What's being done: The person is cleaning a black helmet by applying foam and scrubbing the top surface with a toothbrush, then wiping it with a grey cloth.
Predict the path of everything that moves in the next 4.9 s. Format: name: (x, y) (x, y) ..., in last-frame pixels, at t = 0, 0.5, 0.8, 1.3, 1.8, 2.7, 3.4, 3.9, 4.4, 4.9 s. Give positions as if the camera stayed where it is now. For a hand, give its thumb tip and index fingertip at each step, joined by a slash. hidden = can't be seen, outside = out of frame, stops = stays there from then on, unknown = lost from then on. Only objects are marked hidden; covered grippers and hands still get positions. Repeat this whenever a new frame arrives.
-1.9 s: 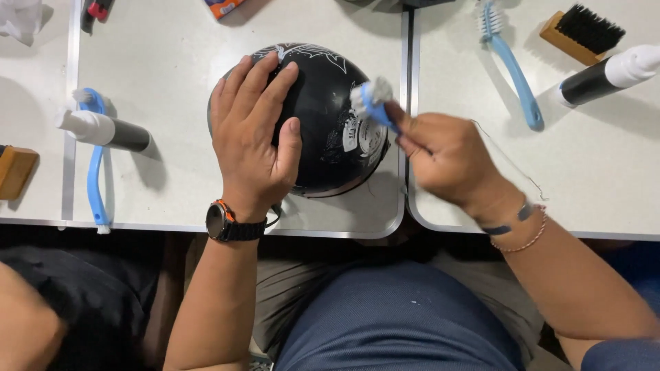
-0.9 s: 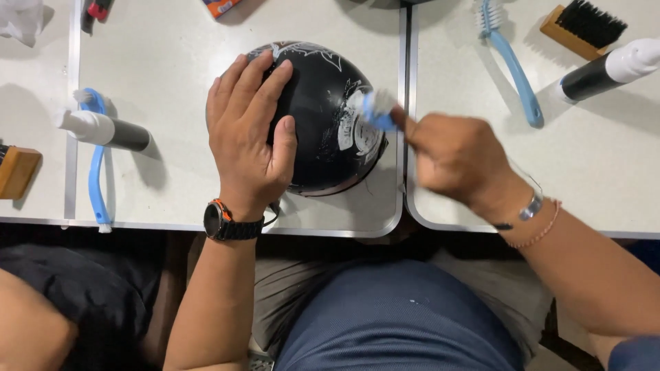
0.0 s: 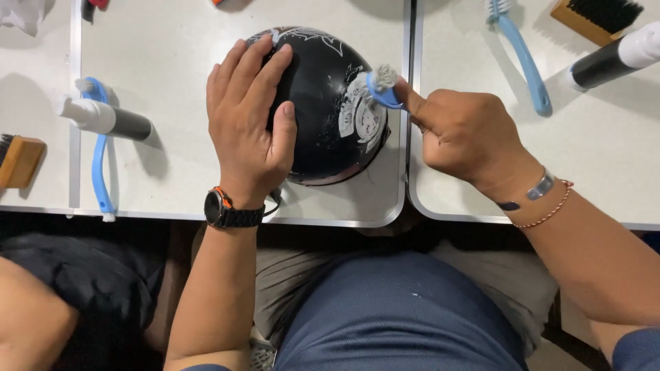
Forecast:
thin curved blue brush: (418, 111) (420, 109) (419, 111) (420, 109) (417, 114) (417, 103) (416, 117) (413, 129) (414, 129) (413, 123)
right hand: (431, 128)/(385, 97) (439, 126)/(386, 92) (443, 124)/(388, 89) (434, 120)/(387, 87) (440, 124)/(387, 92) (444, 116)/(388, 82) (443, 128)/(379, 96) (443, 136)/(381, 102) (445, 137)/(384, 103) (447, 137)/(386, 100)

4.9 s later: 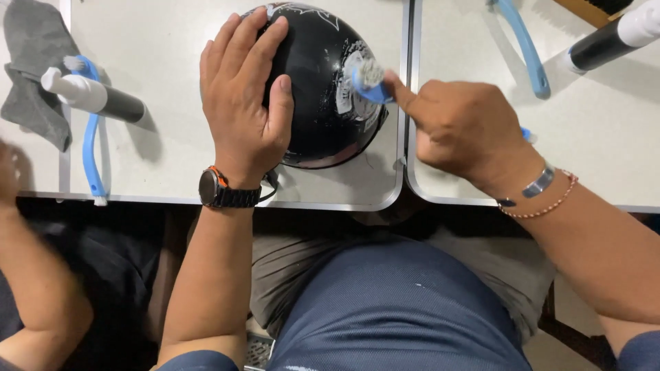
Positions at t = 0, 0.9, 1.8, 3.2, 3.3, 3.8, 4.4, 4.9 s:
thin curved blue brush: (415, 103) (414, 123) (415, 122) (402, 133) (397, 171) (404, 127) (400, 136) (397, 138)
right hand: (448, 118)/(388, 79) (440, 127)/(377, 94) (434, 121)/(381, 86) (422, 149)/(378, 93) (405, 176)/(364, 129) (413, 130)/(383, 81) (399, 132)/(382, 87) (405, 136)/(383, 90)

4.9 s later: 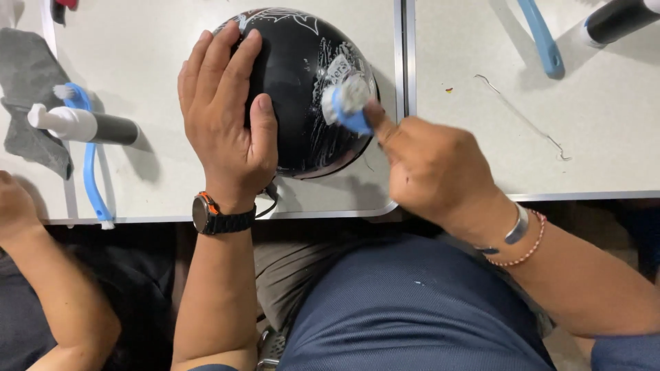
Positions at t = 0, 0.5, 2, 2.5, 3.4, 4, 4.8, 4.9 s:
thin curved blue brush: (394, 140) (392, 114) (391, 113) (400, 94) (401, 101) (392, 101) (439, 67) (426, 82)
right hand: (403, 135)/(373, 92) (414, 126)/(369, 78) (410, 115)/(365, 66) (414, 105)/(370, 57) (422, 114)/(367, 69) (407, 116)/(362, 67) (426, 76)/(435, 8) (418, 91)/(422, 39)

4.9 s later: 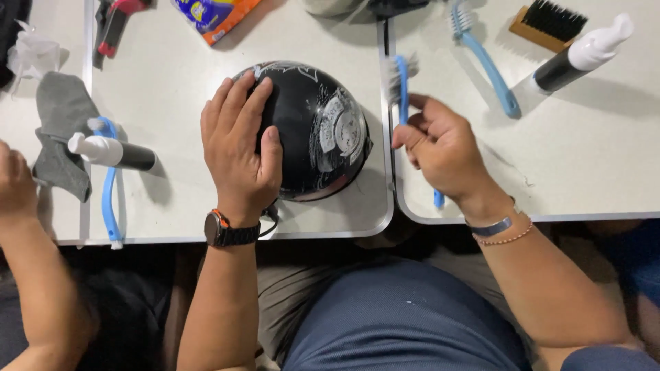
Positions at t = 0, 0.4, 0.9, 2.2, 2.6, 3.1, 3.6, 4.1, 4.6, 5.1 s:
thin curved blue brush: (405, 122) (426, 136) (432, 78) (424, 89) (481, 38) (519, 91) (519, 96) (486, 102) stops
light blue scrub brush with round white bristle head: (485, 59) (485, 59) (485, 59) (485, 59) (485, 59) (485, 59) (485, 59) (482, 47) (485, 51) (414, 133)
right hand: (399, 129)/(400, 89) (367, 142)/(366, 124) (348, 109)/(365, 111) (369, 102)/(387, 127) (433, 70)/(428, 46) (470, 103)/(474, 89) (478, 100)/(472, 93) (474, 58)/(480, 46) (471, 63)/(452, 53) (409, 143)/(399, 134)

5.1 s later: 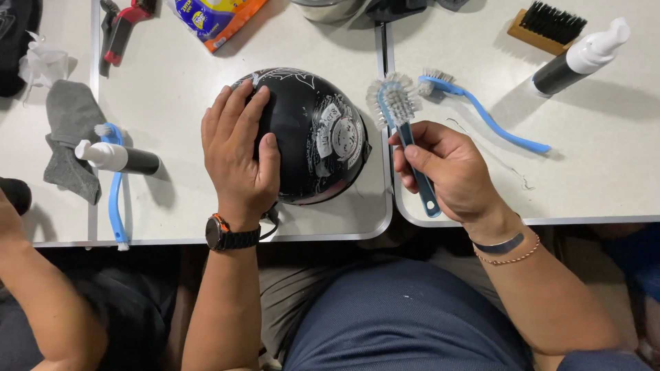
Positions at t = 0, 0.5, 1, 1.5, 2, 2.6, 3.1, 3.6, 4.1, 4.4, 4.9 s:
light blue scrub brush with round white bristle head: (407, 142) (400, 163) (389, 142) (385, 107) (381, 133) (453, 115) (405, 128) (385, 163) stops
right hand: (406, 148)/(396, 140) (398, 171)/(390, 164) (378, 141)/(377, 137) (372, 119)/(373, 130) (367, 130)/(366, 142) (452, 90)/(439, 101) (393, 121)/(394, 128) (379, 144)/(374, 162) (377, 141)/(386, 160) (379, 147)/(387, 167) (376, 152)/(384, 169)

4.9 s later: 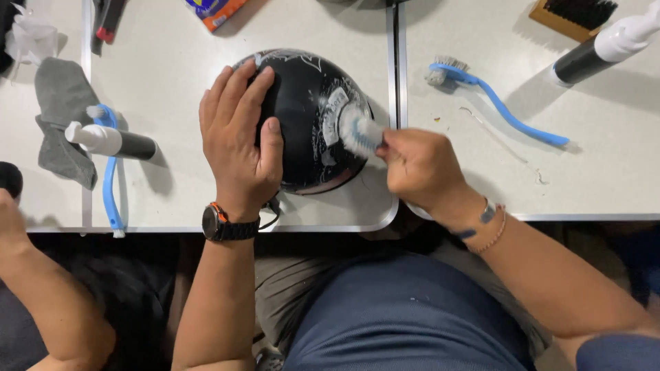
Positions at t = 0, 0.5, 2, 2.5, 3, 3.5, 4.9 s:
thin curved blue brush: (498, 103) (498, 103) (498, 103) (498, 103) (498, 103) (498, 103) (420, 124)
light blue scrub brush with round white bristle head: (396, 150) (399, 140) (391, 131) (409, 98) (499, 55) (509, 59) (509, 59)
right hand: (381, 142)/(390, 160) (388, 133)/(405, 156) (380, 118)/(392, 140) (399, 88)/(417, 106) (490, 62)/(490, 46) (455, 137)/(432, 118) (415, 122)/(400, 121)

